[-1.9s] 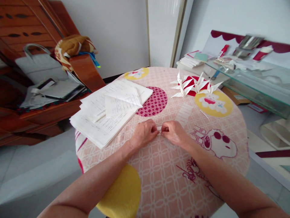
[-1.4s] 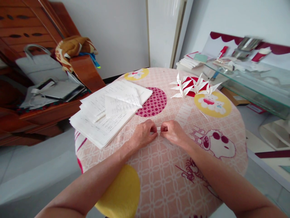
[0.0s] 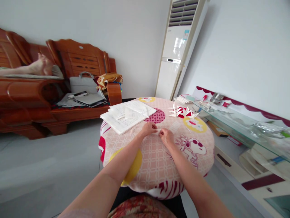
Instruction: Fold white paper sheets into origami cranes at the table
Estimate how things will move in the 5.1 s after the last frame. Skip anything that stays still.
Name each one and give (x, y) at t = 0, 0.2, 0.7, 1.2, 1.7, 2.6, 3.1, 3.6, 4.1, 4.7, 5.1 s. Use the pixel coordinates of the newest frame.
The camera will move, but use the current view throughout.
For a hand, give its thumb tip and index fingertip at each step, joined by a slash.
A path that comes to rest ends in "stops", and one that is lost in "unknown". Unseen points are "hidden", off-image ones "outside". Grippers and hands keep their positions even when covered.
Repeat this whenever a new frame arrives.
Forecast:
partly folded white paper crane: (157, 131) (159, 131) (160, 126) (159, 130) (159, 131) (160, 130) (163, 128) stops
left hand: (156, 130)/(156, 131) (155, 131)/(156, 130) (157, 124)/(156, 119) (162, 129)/(158, 131) (162, 128)/(157, 131) (160, 129)/(158, 133) (161, 129)/(159, 126) (162, 128)/(159, 126) stops
right hand: (160, 134)/(159, 135) (161, 133)/(162, 131) (161, 131)/(163, 136) (158, 132)/(161, 135) (159, 132)/(161, 136) (161, 130)/(162, 134) (163, 129)/(164, 133) (163, 128)/(163, 131) stops

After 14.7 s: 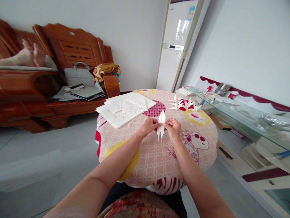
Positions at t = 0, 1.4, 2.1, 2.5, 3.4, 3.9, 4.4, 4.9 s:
partly folded white paper crane: (161, 125) (160, 124) (160, 126) (164, 126) (166, 125) (167, 125) stops
left hand: (163, 125)/(160, 128) (163, 124)/(161, 125) (162, 126)/(158, 129) (163, 130)/(159, 132) (162, 131)/(166, 130) (162, 131)/(166, 127) (161, 131)/(164, 123) (162, 131)/(165, 123)
right hand: (163, 124)/(166, 121) (162, 122)/(163, 126) (161, 124)/(162, 127) (164, 123)/(167, 128) (167, 122)/(167, 127) (168, 122)/(169, 127) (170, 121)/(171, 127) (171, 121)/(173, 127)

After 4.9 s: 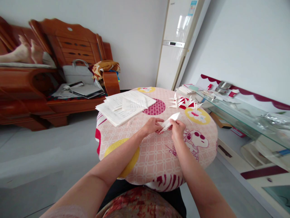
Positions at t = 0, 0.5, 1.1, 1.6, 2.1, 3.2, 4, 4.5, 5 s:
partly folded white paper crane: (169, 122) (168, 122) (173, 122) (167, 123) (169, 123) (159, 134) (161, 119) stops
left hand: (162, 129)/(165, 122) (164, 127)/(161, 130) (162, 131)/(164, 130) (166, 126)/(164, 131) (167, 130)/(164, 131) (161, 120)/(155, 123) (156, 114)/(156, 111) (156, 118)/(153, 120) (161, 118)/(158, 120)
right hand: (171, 119)/(173, 125) (170, 119)/(171, 125) (176, 118)/(176, 123) (168, 119)/(170, 125) (171, 119)/(173, 123) (157, 131)/(160, 134) (161, 118)/(162, 120) (165, 115)/(167, 113) (161, 114)/(162, 119)

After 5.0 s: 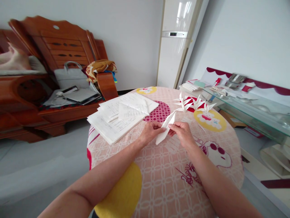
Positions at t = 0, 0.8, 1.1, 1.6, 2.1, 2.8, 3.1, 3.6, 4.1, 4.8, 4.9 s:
partly folded white paper crane: (166, 127) (164, 139) stops
left hand: (167, 129)/(164, 131) (160, 134)/(161, 128) (158, 135)/(163, 137) (159, 140)/(164, 139) (160, 140)/(162, 139) (159, 135)/(159, 138) (159, 136)/(160, 139) (161, 132)/(156, 137) (160, 131)/(158, 135) stops
right hand: (168, 124)/(169, 130) (164, 136)/(162, 125) (170, 138)/(163, 138) (169, 141)/(164, 139) (167, 138)/(170, 143) (166, 139)/(169, 141) (166, 138)/(168, 141) (166, 135)/(171, 142) (165, 134)/(169, 140) stops

